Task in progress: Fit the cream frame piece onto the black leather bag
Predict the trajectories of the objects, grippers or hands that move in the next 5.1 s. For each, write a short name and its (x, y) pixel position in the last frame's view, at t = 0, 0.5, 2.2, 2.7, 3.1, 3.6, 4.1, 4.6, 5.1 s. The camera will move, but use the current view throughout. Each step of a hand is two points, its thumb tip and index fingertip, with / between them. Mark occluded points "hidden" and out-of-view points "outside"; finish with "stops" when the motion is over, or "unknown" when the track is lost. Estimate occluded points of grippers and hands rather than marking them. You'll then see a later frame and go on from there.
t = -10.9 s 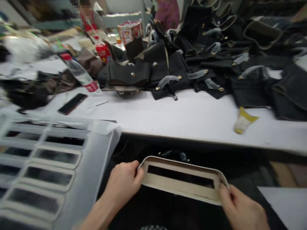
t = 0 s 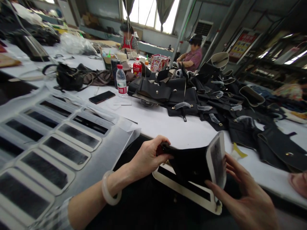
black leather bag with cream lining: (185, 201) (181, 193) (172, 188) (173, 185) (171, 184) (172, 184) (172, 184) (174, 187) (176, 189)
cream frame piece with black pocket: (211, 167) (201, 175) hidden (177, 176) (173, 175) (173, 175) (175, 174) (179, 179) (184, 179)
left hand: (172, 157)/(170, 148) (165, 173)/(167, 168) (152, 158)/(160, 162) (153, 158)/(161, 161) (153, 158)/(161, 160) (152, 158)/(161, 160) (152, 158)/(162, 159) (152, 159)/(161, 159) (153, 160)/(161, 159)

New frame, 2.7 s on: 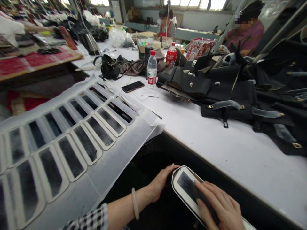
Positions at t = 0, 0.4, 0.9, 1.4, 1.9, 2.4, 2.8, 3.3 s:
black leather bag with cream lining: (194, 206) (193, 203) (193, 204) (194, 203) (196, 210) (199, 213) stops
cream frame piece with black pocket: (204, 201) (199, 197) (199, 198) (202, 198) (208, 208) (217, 214) stops
left hand: (174, 164)/(183, 169) (174, 163)/(184, 169) (173, 163)/(184, 169) (173, 163)/(184, 168) (172, 163)/(183, 167) (174, 166)/(183, 167) (175, 169)/(184, 169) (179, 172)/(184, 169)
right hand: (202, 204)/(196, 186) (194, 204)/(188, 185) (193, 200)/(183, 182) (186, 192)/(181, 177) (186, 187)/(179, 176) (189, 187)/(179, 175) (191, 187)/(180, 175) (188, 189)/(180, 174)

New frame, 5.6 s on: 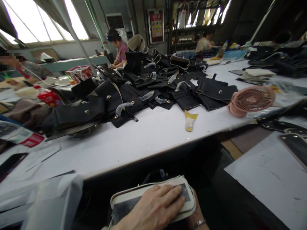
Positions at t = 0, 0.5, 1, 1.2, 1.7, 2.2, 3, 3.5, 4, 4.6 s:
black leather bag with cream lining: (153, 208) (155, 206) (155, 213) (154, 217) (152, 215) (153, 214) (152, 212) (152, 226) (149, 225) (165, 206)
cream frame piece with black pocket: (153, 203) (155, 204) (154, 203) (152, 203) (151, 204) (150, 205) (151, 204) (149, 213) (147, 210) (165, 201)
left hand: (179, 219)/(186, 201) (179, 215)/(186, 200) (181, 222)/(187, 198) (179, 221)/(186, 198) (177, 221)/(184, 199) (177, 208)/(184, 200) (177, 202)/(185, 195) (185, 189)/(187, 185) (184, 181)/(188, 184) (180, 180)/(185, 185)

